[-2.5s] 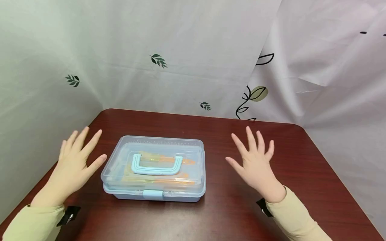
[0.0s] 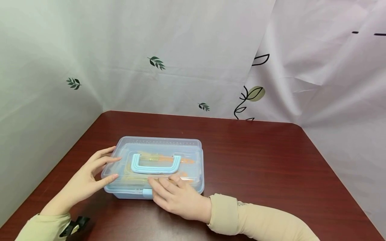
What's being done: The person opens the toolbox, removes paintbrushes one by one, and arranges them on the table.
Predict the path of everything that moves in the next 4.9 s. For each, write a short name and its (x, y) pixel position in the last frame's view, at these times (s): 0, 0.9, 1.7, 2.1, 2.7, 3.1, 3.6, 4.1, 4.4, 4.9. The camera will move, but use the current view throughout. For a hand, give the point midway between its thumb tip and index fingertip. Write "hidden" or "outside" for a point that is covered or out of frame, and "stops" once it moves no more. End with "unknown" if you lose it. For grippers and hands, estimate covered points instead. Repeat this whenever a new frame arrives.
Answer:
right hand: (155, 195) (150, 198) (145, 198) (149, 197) (150, 201) (147, 198) stops

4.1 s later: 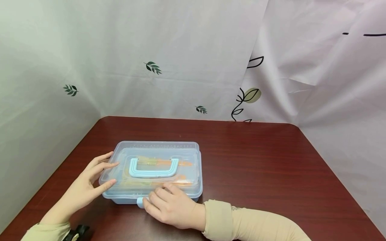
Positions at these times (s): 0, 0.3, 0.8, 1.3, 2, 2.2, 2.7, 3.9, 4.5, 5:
right hand: (143, 205) (143, 202) (143, 204) (140, 217) (150, 220) (153, 219) (156, 216) (160, 199) (179, 183) (182, 182)

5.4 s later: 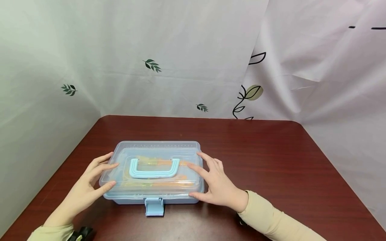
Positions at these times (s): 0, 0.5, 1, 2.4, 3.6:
left hand: (113, 176) (113, 180) (113, 179) (111, 162) (100, 167)
right hand: (184, 182) (184, 182) (184, 182) (189, 176) (191, 165)

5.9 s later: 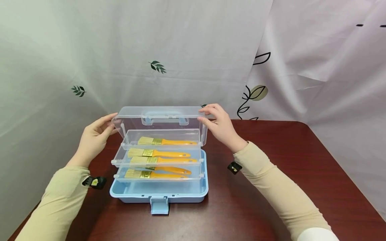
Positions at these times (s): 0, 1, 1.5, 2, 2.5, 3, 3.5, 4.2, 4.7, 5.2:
left hand: (111, 119) (112, 124) (107, 124) (104, 125) (108, 121) (109, 117) (109, 121) (108, 125) (107, 126) (105, 124)
right hand: (196, 116) (202, 125) (203, 123) (205, 122) (206, 118) (208, 116) (208, 119) (208, 123) (207, 126) (211, 124)

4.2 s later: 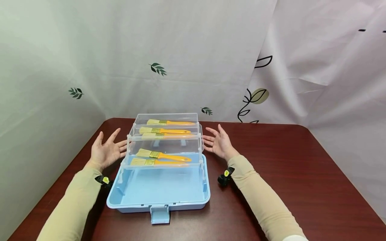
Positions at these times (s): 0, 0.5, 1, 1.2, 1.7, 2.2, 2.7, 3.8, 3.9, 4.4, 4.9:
left hand: (106, 128) (106, 129) (104, 126) (106, 127) (118, 133) (127, 147) stops
right hand: (209, 126) (208, 128) (213, 127) (214, 127) (216, 129) (218, 131) (208, 113) (174, 116) (174, 117) (172, 120) (174, 121)

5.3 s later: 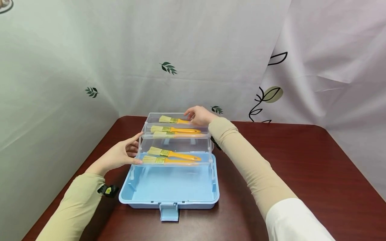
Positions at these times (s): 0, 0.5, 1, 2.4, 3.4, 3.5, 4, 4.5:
orange-handled paintbrush: (180, 120) (181, 120) (181, 120) (189, 97) (203, 121) (205, 124) (220, 139) (233, 139)
right hand: (184, 119) (183, 120) (183, 120) (187, 100) (200, 122) (202, 125) (217, 140) (230, 140)

